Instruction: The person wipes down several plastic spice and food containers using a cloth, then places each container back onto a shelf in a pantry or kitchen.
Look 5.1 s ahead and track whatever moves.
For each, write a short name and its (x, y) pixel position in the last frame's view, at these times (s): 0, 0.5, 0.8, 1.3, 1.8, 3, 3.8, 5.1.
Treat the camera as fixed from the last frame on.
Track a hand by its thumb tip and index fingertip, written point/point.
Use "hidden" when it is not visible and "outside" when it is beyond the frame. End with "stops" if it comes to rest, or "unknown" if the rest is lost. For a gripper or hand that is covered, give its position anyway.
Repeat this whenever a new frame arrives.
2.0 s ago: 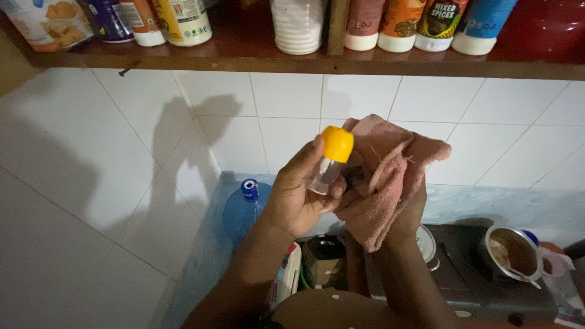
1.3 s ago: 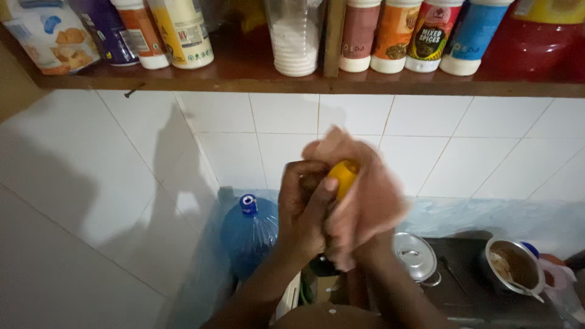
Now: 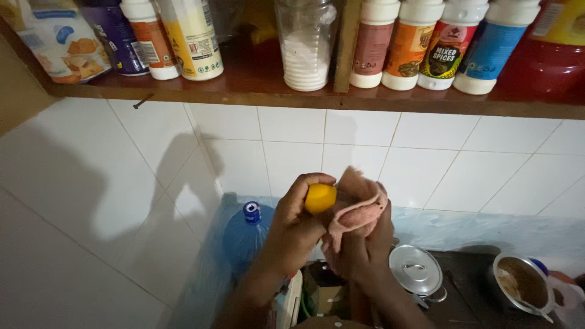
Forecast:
small clear shaker with yellow cap: (327, 200) (326, 212) (327, 210) (320, 210) (306, 202) (315, 201) (325, 222) (182, 23)
pink cloth: (356, 207) (365, 212) (358, 218) (361, 213) (341, 227) (355, 231) (353, 247) (312, 229)
left hand: (338, 215)/(339, 185) (339, 216)/(334, 195) (344, 214)/(333, 198) (332, 209)/(334, 208) (304, 197)/(309, 193) (306, 197)/(311, 188) (347, 240)/(328, 196) (190, 28)/outside
right hand: (389, 204)/(338, 182) (363, 214)/(362, 195) (347, 225)/(361, 202) (357, 214)/(362, 195) (351, 210)/(337, 194) (367, 196)/(350, 189) (351, 196)/(336, 194) (326, 187)/(303, 190)

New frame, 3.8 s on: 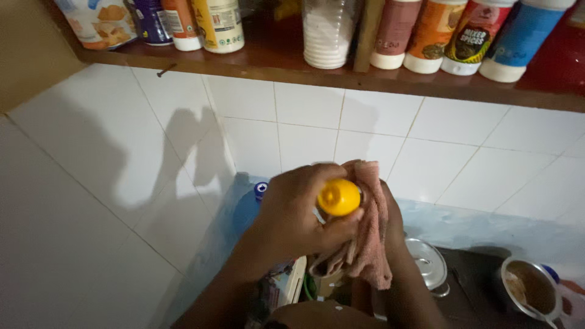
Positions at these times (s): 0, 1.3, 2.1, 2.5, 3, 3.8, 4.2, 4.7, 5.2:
small clear shaker with yellow cap: (340, 197) outside (242, 5) (247, 7) stops
pink cloth: (364, 228) (325, 207) (334, 214) (330, 217) (326, 227) (341, 233) (354, 227) (355, 218) (355, 218)
white spice bottle with maroon cap and label: (395, 31) (395, 31) (395, 31) (395, 31) (395, 31) (395, 31) (403, 21) (413, 8) outside
left hand: (361, 214)/(346, 172) outside (255, 29)/(225, 9) (249, 40)/(230, 30) (247, 46)/(232, 39) (442, 81)/(420, 26) outside outside outside
right hand: (366, 178)/(350, 176) (342, 166)/(319, 168) (354, 173)/(329, 176) (355, 177)/(329, 180) (347, 182)/(320, 185) (360, 190)/(335, 197) (377, 187)/(347, 191) (380, 179)/(346, 183) (379, 180)/(343, 185)

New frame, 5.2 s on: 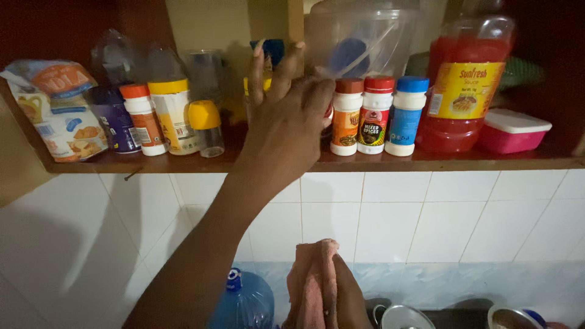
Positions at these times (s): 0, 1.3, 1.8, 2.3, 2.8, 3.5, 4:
pink cloth: (314, 283) (317, 288) (319, 285) (332, 273) (313, 278) (293, 272) (292, 285)
white spice bottle with maroon cap and label: (326, 111) (326, 131) (315, 137) (301, 167) (286, 251) (267, 254) (265, 260)
left hand: (331, 113)/(333, 81) (319, 140)/(323, 117) (313, 157)/(310, 105) (270, 172)/(253, 123) (291, 246)/(284, 242) (269, 248)/(260, 247) (275, 260)/(261, 252)
right hand: (327, 244)/(300, 255) (339, 243)/(306, 258) (341, 237)/(309, 260) (343, 228)/(312, 248) (331, 249)/(312, 243) (301, 242)/(284, 247) (300, 246)/(280, 257)

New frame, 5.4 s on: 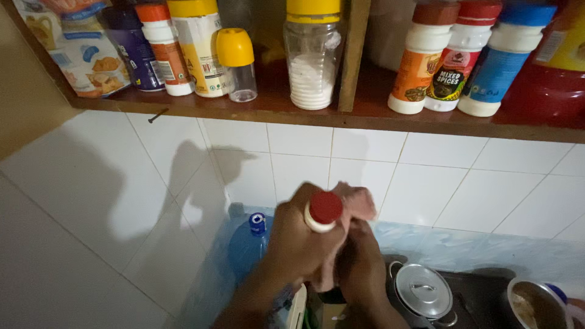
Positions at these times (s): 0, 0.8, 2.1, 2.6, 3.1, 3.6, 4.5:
pink cloth: (350, 215) (349, 219) (342, 215) (318, 251) (342, 231) (339, 236) (357, 222)
white spice bottle with maroon cap and label: (322, 219) (268, 211) (295, 212) (299, 189) (293, 203) (289, 196) (323, 208)
left hand: (347, 216)/(333, 206) (301, 211)/(288, 205) (325, 218)/(318, 203) (321, 196)/(316, 179) (314, 213)/(305, 196) (302, 198)/(290, 181) (326, 207)/(321, 187)
right hand: (359, 225)/(336, 215) (319, 206)/(327, 196) (315, 215)/(318, 202) (313, 257)/(311, 243) (324, 232)/(324, 216) (327, 236)/(326, 220) (326, 235)/(332, 218)

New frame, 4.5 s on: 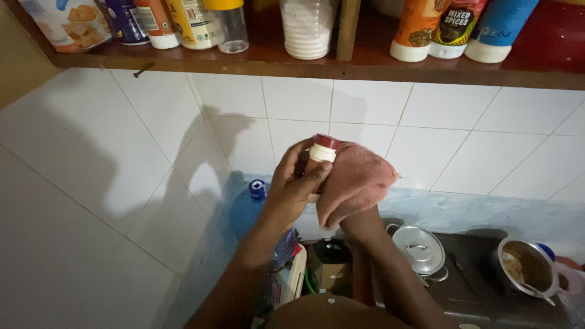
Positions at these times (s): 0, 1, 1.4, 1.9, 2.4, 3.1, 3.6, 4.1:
pink cloth: (355, 183) (340, 170) (338, 177) (344, 185) (364, 185) (366, 191) (363, 182) (369, 181)
white spice bottle with maroon cap and label: (319, 166) (308, 158) (306, 160) (307, 173) (316, 189) (319, 198) (324, 195) (332, 199)
left hand: (322, 164)/(317, 145) (308, 164)/(314, 165) (305, 162)/(312, 163) (319, 171)/(307, 160) (324, 198)/(319, 182) (318, 191)/(317, 194) (332, 201)/(325, 190) (339, 205)/(331, 196)
right hand: (323, 195)/(329, 179) (322, 200)/(327, 180) (324, 190)/(311, 190) (322, 197)/(322, 177) (348, 180)/(337, 182) (354, 183)/(340, 191) (357, 180)/(342, 185) (367, 176)/(359, 178)

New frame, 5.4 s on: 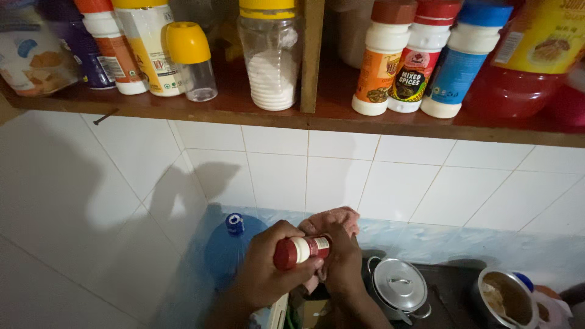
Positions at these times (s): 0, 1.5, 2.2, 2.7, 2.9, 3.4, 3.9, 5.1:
pink cloth: (331, 228) (374, 205) (300, 218) (312, 212) (319, 220) (311, 232) (314, 214) (297, 236)
white spice bottle with maroon cap and label: (303, 249) (285, 213) (284, 223) (283, 229) (280, 225) (277, 217) (274, 215) (267, 202)
left hand: (314, 259)/(301, 244) (304, 217)/(294, 199) (302, 237)/(293, 222) (300, 247)/(289, 220) (293, 238)/(279, 210) (280, 211)/(282, 190) (271, 218)/(281, 201) (268, 193)/(272, 181)
right hand: (334, 220)/(317, 226) (338, 238)/(331, 240) (288, 240)/(284, 201) (315, 229)/(303, 238) (313, 239)/(307, 256) (303, 240)/(301, 229) (293, 230)/(304, 207) (283, 257)/(275, 251)

